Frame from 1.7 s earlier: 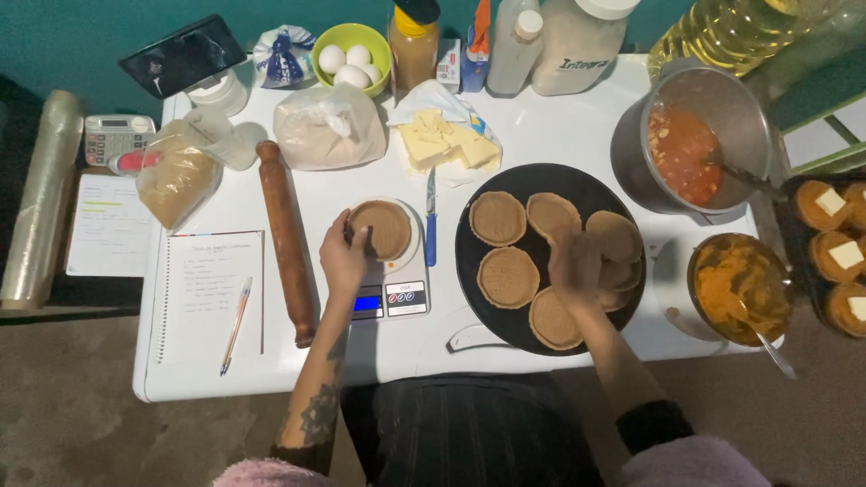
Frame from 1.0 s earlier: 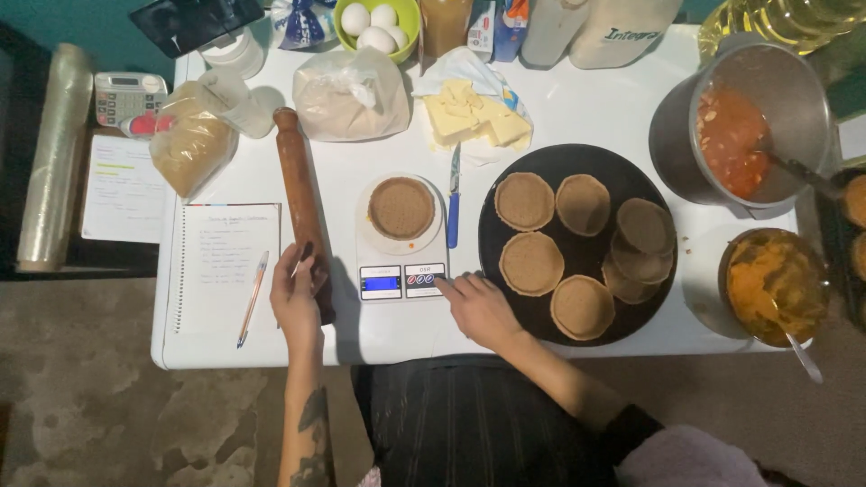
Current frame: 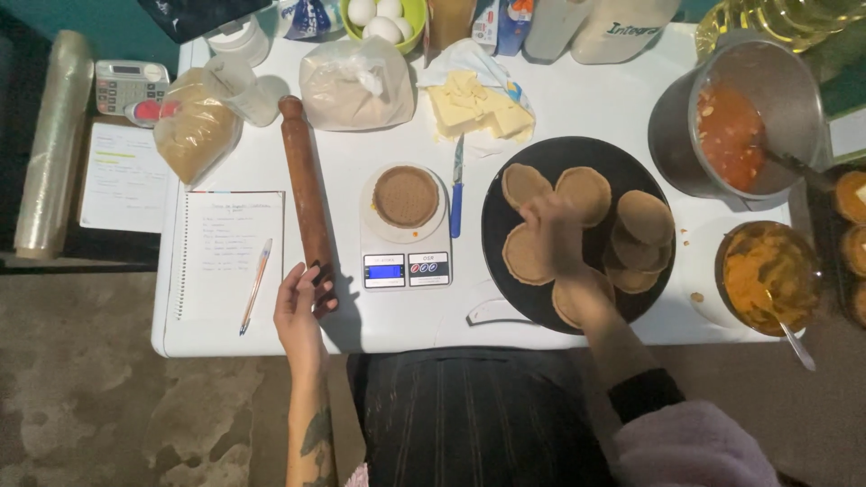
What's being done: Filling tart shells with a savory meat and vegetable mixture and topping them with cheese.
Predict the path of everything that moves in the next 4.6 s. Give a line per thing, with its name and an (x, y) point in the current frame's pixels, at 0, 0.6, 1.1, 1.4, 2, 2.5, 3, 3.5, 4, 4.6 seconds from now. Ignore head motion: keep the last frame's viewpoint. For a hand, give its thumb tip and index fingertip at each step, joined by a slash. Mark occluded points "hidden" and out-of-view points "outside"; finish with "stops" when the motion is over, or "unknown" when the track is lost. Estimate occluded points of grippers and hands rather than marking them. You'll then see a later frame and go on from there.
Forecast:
brown tart shell: (406, 196) (406, 196) (406, 196) (406, 196) (418, 201) (567, 224) (641, 181) (656, 172) (666, 154) (724, 122)
metal spoon with dark handle: (788, 161) (788, 161) (788, 161) (788, 161) (788, 161) (800, 154) (767, 114) (708, 151) (706, 150) (771, 126)
left hand: (303, 282)/(302, 265) (303, 282)/(302, 265) (321, 271)/(323, 258) (369, 210)/(362, 210) (395, 206)/(380, 198) (550, 207)/(546, 198) (619, 159)/(621, 151) (632, 151)/(631, 149) (643, 131)/(640, 131) (699, 95)/(712, 104)
right hand: (527, 214)/(531, 212) (544, 204)/(542, 206) (487, 267)/(487, 250) (494, 289)/(494, 270) (630, 290)/(628, 280) (811, 161)/(819, 146) (803, 123)/(799, 102) (731, 137)/(728, 126) (735, 141)/(731, 133) (820, 122)/(826, 99)

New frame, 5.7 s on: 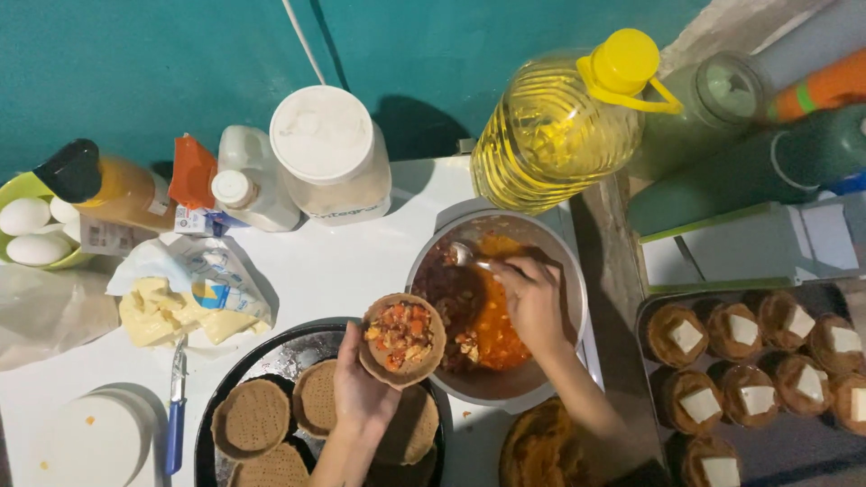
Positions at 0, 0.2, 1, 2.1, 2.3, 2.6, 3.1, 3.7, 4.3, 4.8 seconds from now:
brown tart shell: (402, 338) (402, 338) (425, 327) (431, 318) (429, 317) (426, 324) (421, 332) (362, 329) (360, 329) (405, 329)
metal spoon with dark handle: (487, 265) (481, 286) (478, 326) (464, 370) (458, 377) (489, 380) (482, 359) (484, 329) (469, 342) (484, 339)
left hand: (351, 325)/(391, 313) (351, 324)/(392, 313) (371, 314)/(416, 304) (381, 322)/(417, 307) (376, 320)/(417, 298) (373, 324)/(414, 299) (370, 326)/(401, 291) (315, 336)/(351, 309) (311, 333)/(349, 304) (353, 327)/(380, 294)
right hand: (508, 280)/(495, 262) (485, 294)/(476, 280) (507, 344)/(498, 317) (490, 400)/(476, 373) (490, 398)/(477, 374) (543, 388)/(516, 365) (521, 367)/(500, 346) (493, 335)/(488, 322) (474, 352)/(472, 336) (501, 353)/(499, 327)

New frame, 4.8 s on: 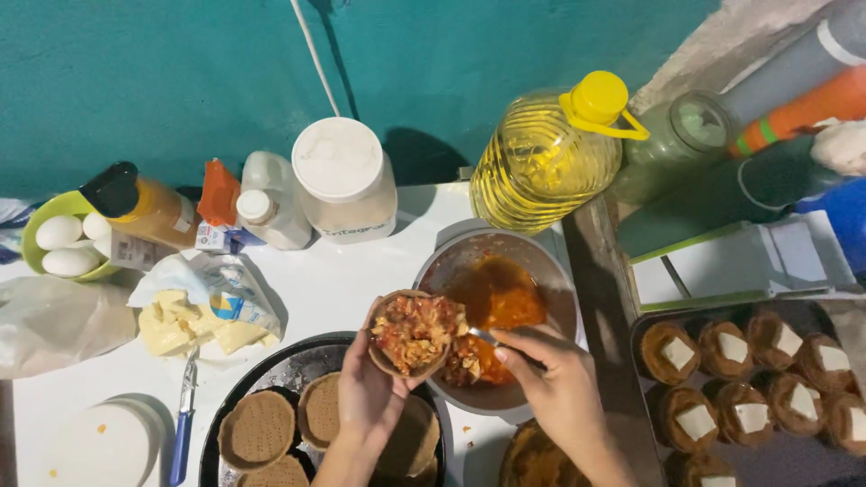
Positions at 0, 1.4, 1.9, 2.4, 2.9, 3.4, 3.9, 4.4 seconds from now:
brown tart shell: (410, 334) (436, 329) (438, 322) (438, 326) (442, 330) (440, 328) (361, 322) (338, 347)
metal spoon with dark handle: (484, 337) (474, 368) (509, 343) (499, 343) (489, 340) (481, 368) (498, 319) (473, 333)
left hand: (361, 331)/(386, 302) (387, 326)/(416, 295) (392, 329)/(423, 299) (389, 331)/(417, 296) (394, 328)/(426, 301) (392, 326)/(417, 292) (315, 333)/(348, 304) (285, 359)/(322, 326)
right hand: (501, 352)/(499, 328) (503, 398)/(487, 375) (522, 384)/(526, 359) (512, 381)/(512, 356) (518, 371)/(506, 347) (509, 398)/(496, 377) (508, 336)/(510, 324) (479, 347)/(481, 336)

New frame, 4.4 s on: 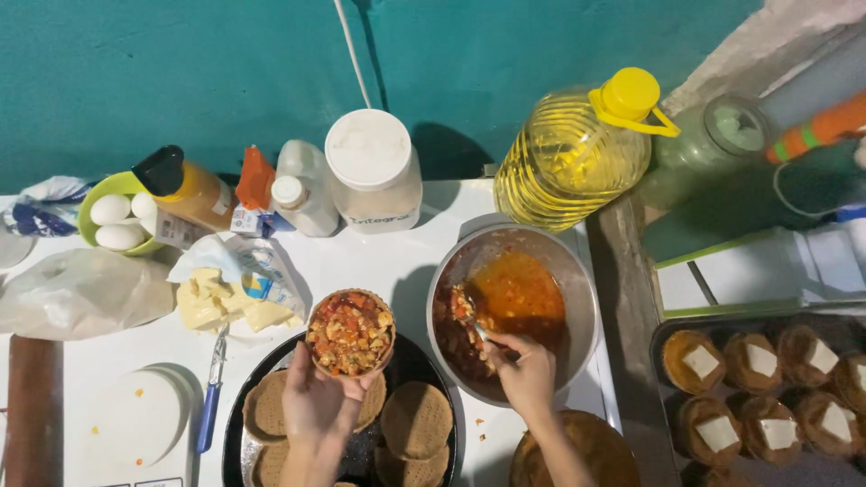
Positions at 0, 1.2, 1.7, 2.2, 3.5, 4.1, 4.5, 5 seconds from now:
brown tart shell: (350, 334) (151, 416) (140, 407) (140, 407) (132, 411) (185, 442) (343, 470) (311, 449)
metal spoon with dark handle: (482, 333) (557, 330) (556, 342) (554, 356) (506, 367) (528, 356) (544, 377) (544, 377)
left hand: (300, 345)/(336, 316) (101, 431)/(136, 418) outside outside (124, 465)/(69, 390) outside/(131, 421) outside/(310, 455) outside/(278, 429)
right hand: (487, 346)/(489, 336) (566, 369)/(561, 344) unknown

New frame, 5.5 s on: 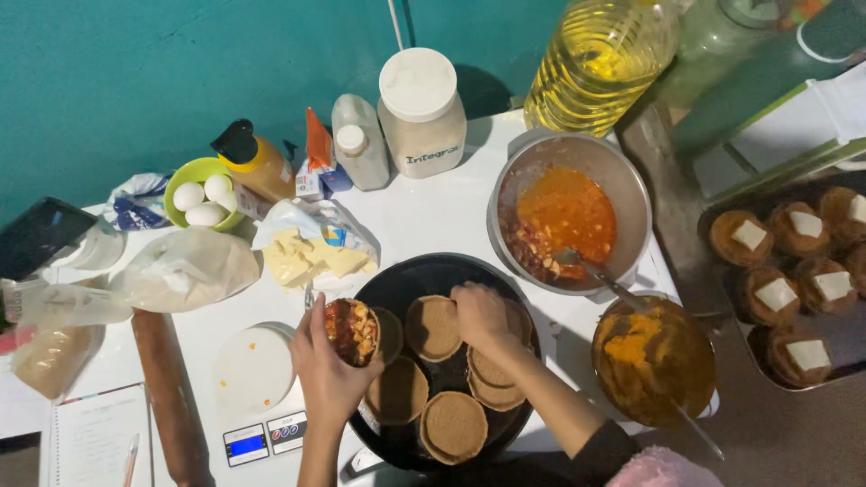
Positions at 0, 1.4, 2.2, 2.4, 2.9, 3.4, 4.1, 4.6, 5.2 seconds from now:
brown tart shell: (348, 331) (450, 208) (431, 213) stops
brown tart shell: (383, 334) (383, 334) (383, 334) (383, 334) (383, 334) (383, 334) (383, 334) (332, 359) (266, 360)
brown tart shell: (434, 327) (434, 327) (434, 327) (434, 327) (414, 290) (373, 315) (391, 335) (410, 354) (416, 328)
left hand: (377, 362)/(317, 293) (460, 237)/(437, 167) (325, 395)/(323, 385) (342, 418)/(337, 405) (330, 446)/(328, 432) (323, 432)/(313, 399) (318, 391)/(319, 369) (290, 385)/(292, 383) (227, 400)/(228, 391)
right hand: (448, 301)/(459, 300) (501, 305)/(502, 296) (512, 317)/(511, 307) (441, 370)/(440, 366) (422, 312)/(419, 325) (391, 339)/(399, 357) (416, 367)/(422, 383) (447, 353)/(463, 368) (445, 328)/(458, 342)

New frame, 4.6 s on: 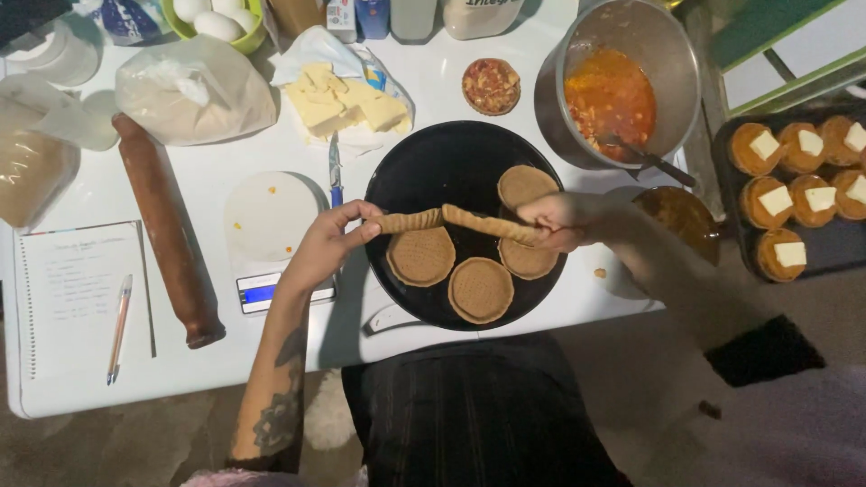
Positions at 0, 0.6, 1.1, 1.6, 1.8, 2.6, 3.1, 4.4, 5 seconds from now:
brown tart shell: (406, 221) (339, 212) (286, 218) (286, 219) (286, 219) (286, 219) (280, 225) (522, 105) (593, 81)
brown tart shell: (487, 223) (476, 211) (469, 193) stops
metal spoon with dark handle: (649, 158) (649, 158) (649, 158) (649, 158) (649, 158) (649, 158) (651, 172) (594, 152) (635, 114)
left hand: (381, 228)/(380, 229) (315, 235)/(313, 229) (294, 262)/(285, 251) (364, 320)/(343, 308) (365, 314)/(345, 310) (272, 274)/(265, 277) (269, 236)/(241, 258) (472, 123)/(487, 107) (573, 75)/(561, 79)
right hand: (527, 223)/(548, 235) (510, 211)/(524, 223) (493, 205)/(505, 227) (520, 235)/(524, 246) (526, 237)/(529, 249) (619, 204)/(616, 208) (676, 179)/(682, 179) (624, 132)/(620, 129) (689, 94)/(684, 86)

